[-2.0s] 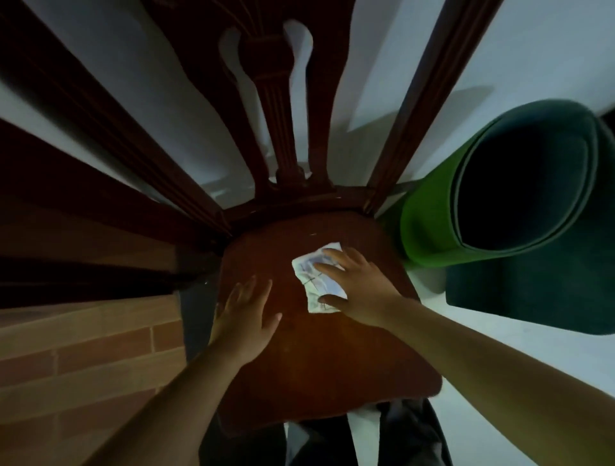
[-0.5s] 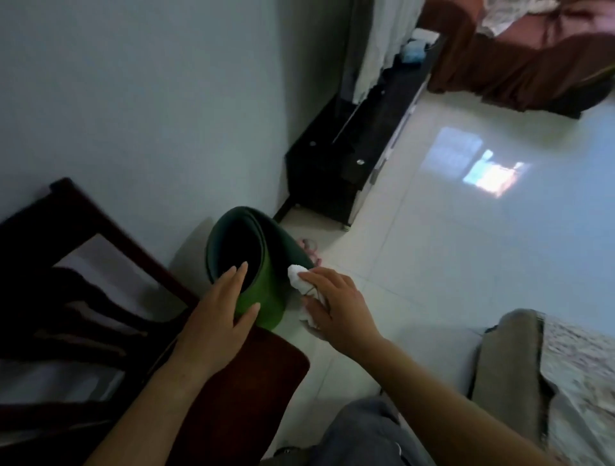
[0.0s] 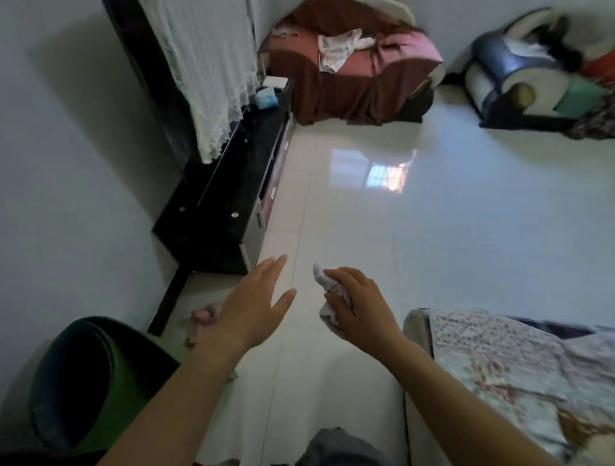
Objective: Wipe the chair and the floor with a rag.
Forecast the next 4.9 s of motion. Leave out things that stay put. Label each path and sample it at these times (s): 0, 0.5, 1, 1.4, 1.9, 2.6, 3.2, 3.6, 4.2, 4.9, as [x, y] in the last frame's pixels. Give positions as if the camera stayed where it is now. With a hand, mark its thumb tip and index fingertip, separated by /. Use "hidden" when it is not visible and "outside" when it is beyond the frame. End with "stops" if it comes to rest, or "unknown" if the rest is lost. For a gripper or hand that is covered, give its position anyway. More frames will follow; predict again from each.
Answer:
white rag: [332, 296] [390, 218] [391, 165] [443, 164] [514, 157] [536, 130] [521, 207] [498, 255] [468, 264] [471, 255]
left hand: [295, 285]/[284, 250] [363, 208]/[358, 186] [369, 147]/[372, 133] [428, 143]/[431, 132] [507, 137]/[510, 129] [544, 112]/[551, 110] [514, 184]/[521, 183] [477, 240]/[481, 237] [453, 255]/[461, 249] [447, 246]/[453, 241]
right hand: [330, 289]/[323, 277] [389, 211]/[385, 205] [389, 160]/[389, 153] [441, 158]/[444, 152] [513, 151]/[514, 148] [536, 127]/[533, 128] [523, 203]/[521, 209] [499, 253]/[503, 255] [463, 263]/[469, 264] [467, 253]/[473, 254]

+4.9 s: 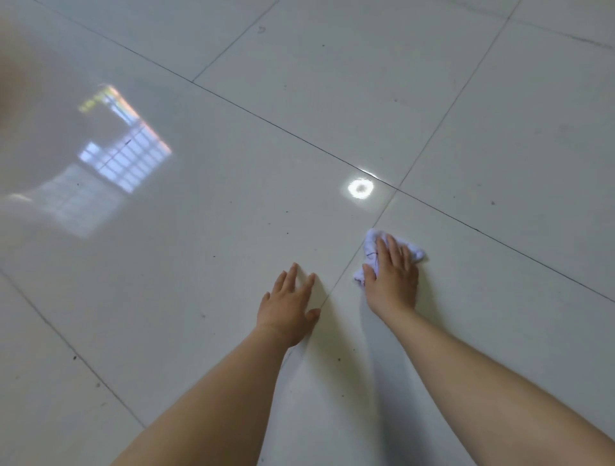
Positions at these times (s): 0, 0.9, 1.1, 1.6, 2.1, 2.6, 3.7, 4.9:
white rag: [379, 254] [284, 264] [276, 256] [213, 214] [200, 169] [198, 166] [256, 117] [231, 126]
left hand: [318, 306]/[311, 269] [245, 307]/[233, 275] [230, 301]/[218, 271] [177, 247]/[165, 222] [160, 168]/[151, 150] [170, 149]/[160, 132] [201, 142]/[198, 128] [165, 131]/[164, 114]
right hand: [368, 264]/[377, 243] [278, 275]/[281, 248] [271, 269]/[271, 242] [206, 219]/[210, 202] [193, 172]/[200, 164] [195, 169]/[199, 158] [250, 117]/[259, 112] [222, 127]/[233, 120]

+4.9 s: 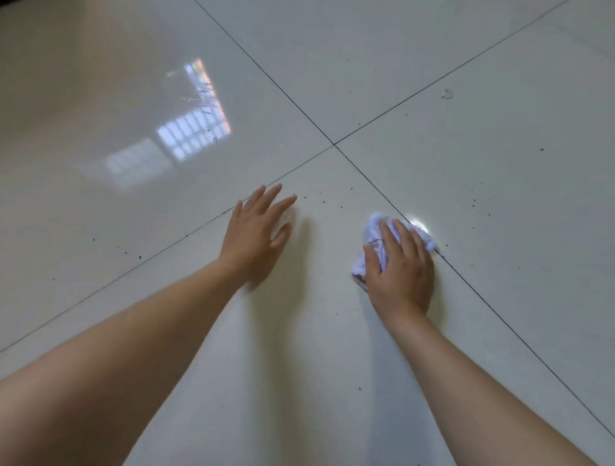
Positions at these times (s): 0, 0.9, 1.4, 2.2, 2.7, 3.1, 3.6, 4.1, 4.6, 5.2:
white rag: [382, 242] [311, 152] [295, 157] [217, 144] [215, 141] [208, 140] [216, 115] [213, 78] [195, 107] [200, 129]
left hand: [285, 222]/[291, 193] [259, 198]/[253, 170] [244, 190]/[248, 164] [171, 150]/[165, 132] [172, 151]/[168, 134] [174, 153]/[167, 135] [160, 116]/[151, 103] [158, 115]/[155, 104] [156, 114]/[153, 104] [118, 132]/[106, 116]
right hand: [372, 244]/[384, 229] [308, 153]/[310, 148] [290, 157]/[294, 149] [212, 141]/[217, 136] [212, 141]/[212, 134] [206, 137]/[207, 132] [211, 110]/[217, 106] [210, 75]/[215, 75] [192, 107]/[198, 103] [197, 129]/[199, 121]

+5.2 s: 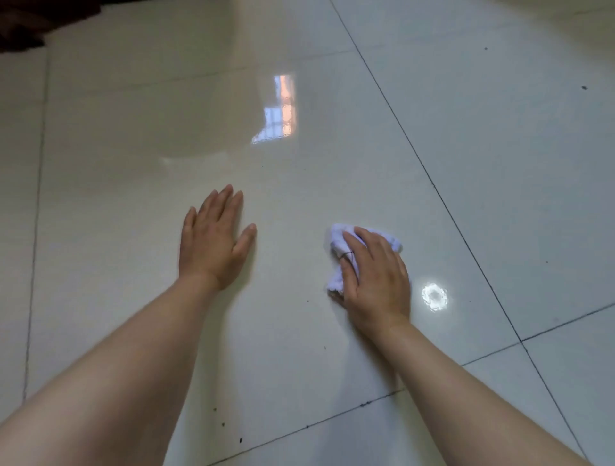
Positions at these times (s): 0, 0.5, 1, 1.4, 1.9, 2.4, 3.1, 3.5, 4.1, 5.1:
white rag: [349, 253] [309, 167] [305, 176] [366, 274] [381, 270] [480, 357] [506, 261] [520, 343] [467, 401] outside
left hand: [249, 225]/[237, 191] [246, 223]/[238, 193] [245, 223]/[237, 193] [247, 222]/[237, 190] [348, 309]/[332, 268] [347, 304]/[330, 266] [478, 318]/[466, 278] [476, 316]/[469, 277] outside/[359, 404] outside
right hand: [349, 257]/[347, 236] [309, 166]/[311, 158] [306, 179]/[307, 169] [363, 280]/[363, 257] [380, 278]/[380, 256] [480, 366]/[476, 337] [506, 265]/[501, 247] [522, 351]/[516, 323] [462, 411]/[468, 372] outside

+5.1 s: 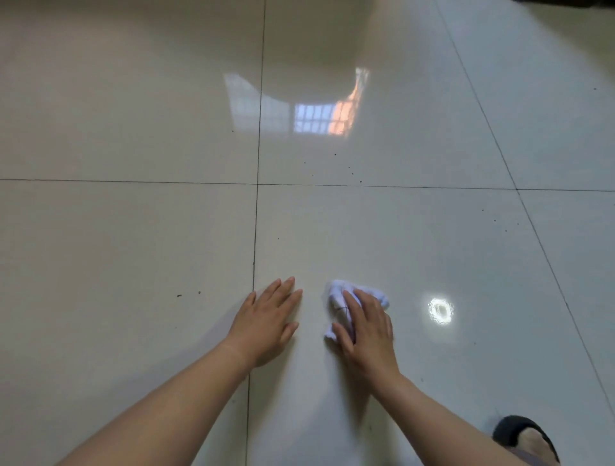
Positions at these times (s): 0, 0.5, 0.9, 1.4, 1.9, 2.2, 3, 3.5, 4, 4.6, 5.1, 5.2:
white rag: [346, 304] [336, 305] [389, 213] hidden hidden hidden hidden hidden hidden hidden hidden hidden
left hand: [297, 317]/[299, 283] [283, 319]/[286, 285] [286, 173]/[271, 115] unknown
right hand: [335, 322]/[344, 293] [334, 317]/[332, 298] [399, 209]/[377, 192] unknown

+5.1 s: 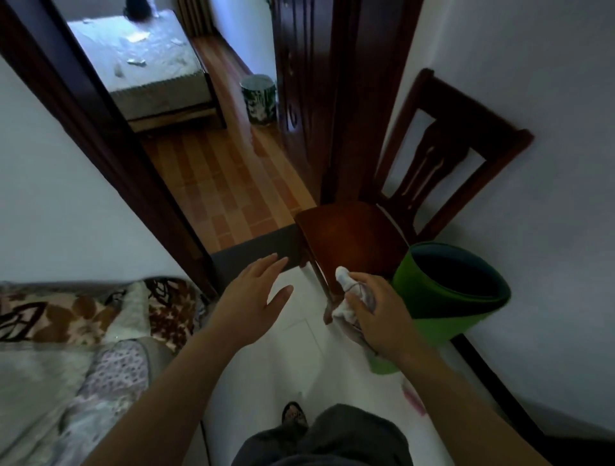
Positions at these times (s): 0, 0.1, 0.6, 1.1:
white rag: [353, 298] [342, 277] [342, 188] [370, 161]
left hand: [293, 286]/[286, 254] [286, 263]/[282, 236] [302, 172]/[301, 157] [335, 136]/[338, 127]
right hand: [347, 289]/[344, 277] [339, 266]/[336, 258] [339, 178]/[338, 173] [368, 151]/[368, 150]

